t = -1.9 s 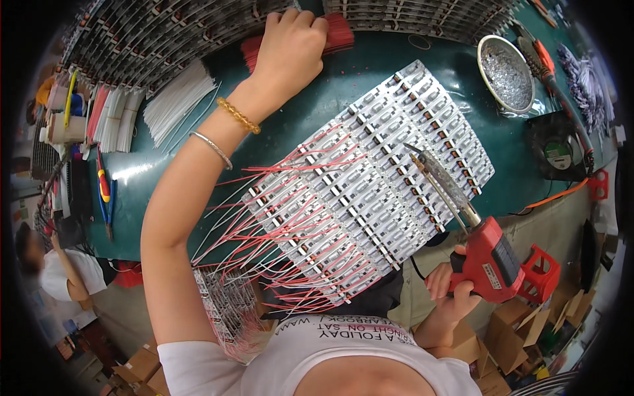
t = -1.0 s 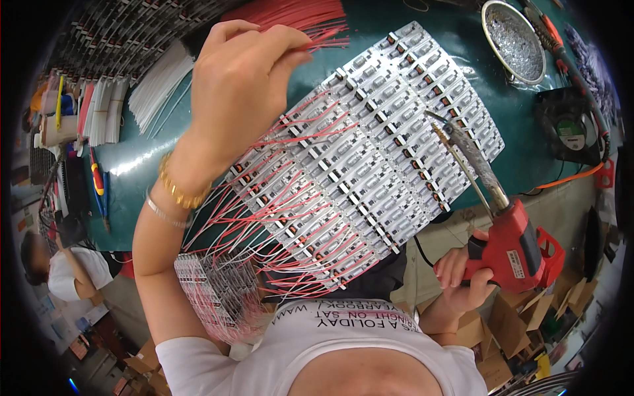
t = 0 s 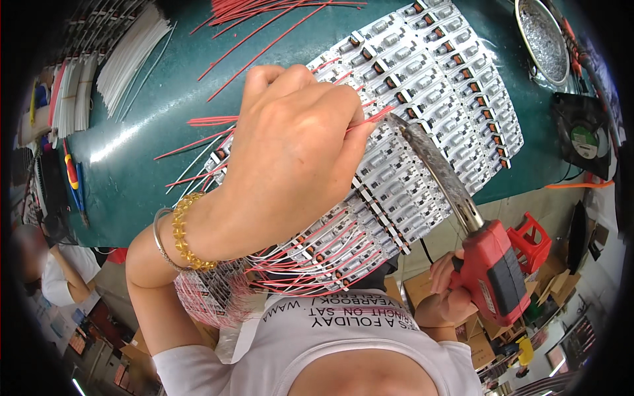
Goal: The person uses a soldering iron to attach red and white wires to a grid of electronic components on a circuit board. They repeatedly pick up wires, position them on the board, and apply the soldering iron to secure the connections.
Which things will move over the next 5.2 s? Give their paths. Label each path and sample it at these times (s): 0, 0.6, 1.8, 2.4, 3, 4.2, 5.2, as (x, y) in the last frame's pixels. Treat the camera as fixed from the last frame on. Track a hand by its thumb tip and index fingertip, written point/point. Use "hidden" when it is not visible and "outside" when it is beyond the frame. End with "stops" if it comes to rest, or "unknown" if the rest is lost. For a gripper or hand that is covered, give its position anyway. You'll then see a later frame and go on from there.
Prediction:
red soldering gun: (482, 243) (504, 247) (481, 244) (495, 257) (482, 255) (480, 262) (486, 270)
small bunch of red wires: (359, 122) (388, 135) hidden (379, 160) (389, 150) (403, 160) (415, 170)
left hand: (359, 127)/(346, 131) (371, 135)/(358, 140) unknown
right hand: (448, 309)/(461, 247) (480, 311)/(474, 237) (461, 300)/(457, 248) (476, 314)/(471, 244) (451, 309)/(463, 257) (458, 318)/(457, 263) (469, 323)/(464, 262)

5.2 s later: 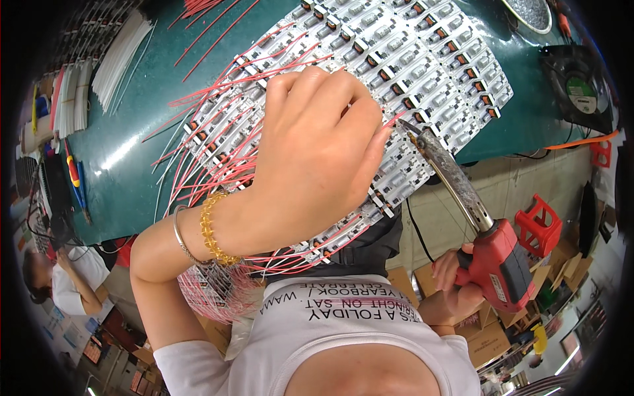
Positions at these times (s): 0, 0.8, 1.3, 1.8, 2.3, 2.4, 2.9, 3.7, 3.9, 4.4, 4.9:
red soldering gun: (490, 240) (493, 240) (500, 248) (492, 251) (499, 255) (495, 254) (491, 258) (488, 259) (486, 261) (498, 259) (512, 244)
small bunch of red wires: (386, 123) (384, 123) (395, 135) (396, 135) (400, 150) (403, 149) (402, 150) (414, 161) (418, 162) hidden hidden
left hand: (370, 131)/(364, 132) (373, 129)/(367, 130) (386, 142)/(374, 150) (387, 140)/(376, 150) (387, 152)/(380, 156) (388, 155)/(382, 157) (391, 155)/(383, 157) (398, 166)/(395, 169) (400, 167)/(397, 170) (397, 164)/(394, 168) (252, 2)/outside
right hand: (475, 302)/(465, 234) (471, 303)/(467, 232) (484, 306)/(476, 238) (463, 309)/(466, 252) (480, 313)/(474, 244) (479, 311)/(473, 249) (471, 309)/(470, 258) (477, 314)/(470, 253) (471, 314)/(463, 260) (480, 313)/(478, 248) (491, 293)/(486, 235)

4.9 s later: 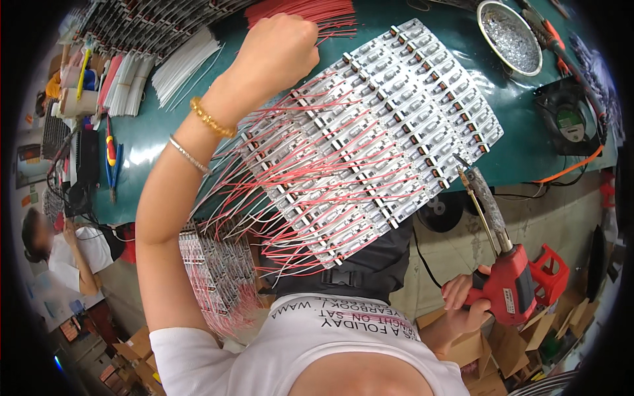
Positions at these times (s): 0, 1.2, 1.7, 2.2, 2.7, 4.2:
red soldering gun: (506, 265) (481, 291) (483, 291) (490, 295) (563, 269) (473, 124)
red wire: (319, 40) (427, 197) (426, 196) hidden hidden hidden
left hand: (307, 48)/(300, 42) (411, 202)/(412, 203) (409, 201)/(411, 202) (411, 201)/(412, 202) (384, 192)/(381, 181) (311, 78)/(303, 85)
right hand: (486, 310)/(482, 260) (466, 335)/(462, 289) (468, 335)/(463, 290) (467, 335)/(468, 289) (526, 300)/(547, 245) (469, 193)/(459, 152)

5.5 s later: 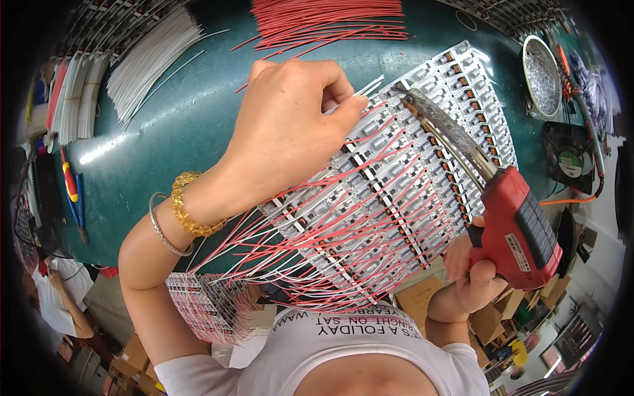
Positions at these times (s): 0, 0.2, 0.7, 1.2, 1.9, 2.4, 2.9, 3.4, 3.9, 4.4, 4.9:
red soldering gun: (505, 198) (506, 199) (510, 213) (500, 204) (499, 198) (507, 208) (502, 214) (503, 216) (518, 228) (498, 227) (494, 230)
small bunch of white wires: (361, 93) (361, 92) (365, 107) (362, 114) (359, 116) (360, 116) (371, 131) (374, 133) (394, 102) (391, 139) (394, 136)
left hand: (357, 104)/(338, 105) (357, 104)/(338, 105) (369, 114)/(349, 120) (370, 118)/(348, 121) (371, 118)/(349, 120) (371, 118)/(347, 119) (379, 131)/(363, 133) (376, 131)/(365, 137) (378, 124)/(371, 122) (385, 143)/(374, 150) (388, 141)/(375, 149)
right hand: (485, 269)/(485, 218) (488, 271)/(489, 217) (501, 279)/(487, 220) (491, 274)/(477, 223) (496, 266)/(476, 220) (496, 276)/(480, 217) (496, 280)/(475, 230) (492, 280)/(477, 226) (505, 287)/(486, 228) (491, 291)/(470, 236) (479, 295)/(468, 238)

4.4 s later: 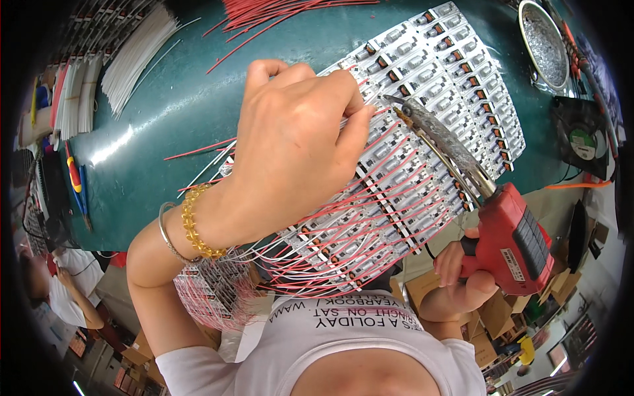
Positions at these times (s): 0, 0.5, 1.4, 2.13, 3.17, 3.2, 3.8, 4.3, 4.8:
red soldering gun: (501, 209) (496, 211) (517, 223) (494, 222) (496, 234) (496, 234) (511, 241) (496, 242) (510, 240)
small bunch of white wires: (367, 106) (370, 103) (383, 101) (383, 118) (393, 133) (393, 133) (396, 138) (408, 143) hidden
left hand: (361, 111)/(347, 118) (365, 109)/(349, 117) (366, 108)/(350, 112) (370, 125)/(361, 134) (382, 138)/(377, 140) (382, 138)/(377, 140) (384, 141)/(380, 141) (390, 147)/(390, 149) (392, 144)/(390, 143)
right hand: (490, 283)/(470, 219) (475, 287)/(468, 221) (501, 293)/(478, 223) (480, 290)/(469, 231) (479, 298)/(473, 240) (481, 298)/(474, 240) (494, 305)/(482, 237) (481, 302)/(474, 249) (490, 304)/(485, 235)

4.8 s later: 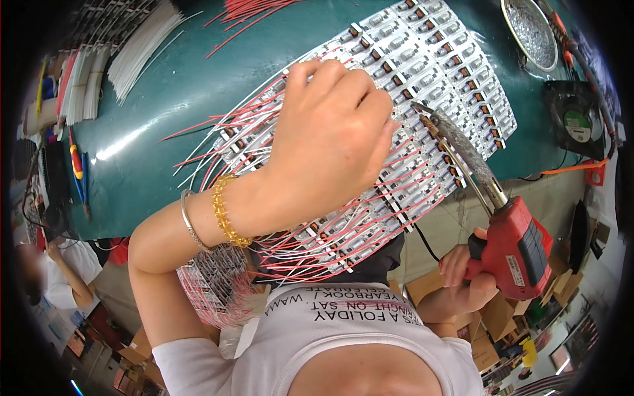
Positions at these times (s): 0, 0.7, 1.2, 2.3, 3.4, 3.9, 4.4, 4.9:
red soldering gun: (508, 221) (518, 221) (518, 227) (498, 242) (499, 248) (513, 248) (496, 259) (504, 256)
small bunch of white wires: hidden (169, 24) (391, 132) (403, 127) (417, 139) (421, 152) stops
left hand: (380, 120)/(378, 117) (163, 28)/(157, 31) (355, 125)/(356, 118) (392, 135)/(380, 141) (404, 145)/(389, 151) (409, 153)/(409, 148) (398, 158)/(398, 163) (402, 158)/(400, 163)
right hand: (491, 288)/(482, 219) (497, 278)/(487, 220) (497, 283)/(487, 225) (482, 306)/(476, 240) (482, 308)/(475, 246) (492, 306)/(483, 243) (471, 321)/(471, 255) (483, 315)/(476, 254)

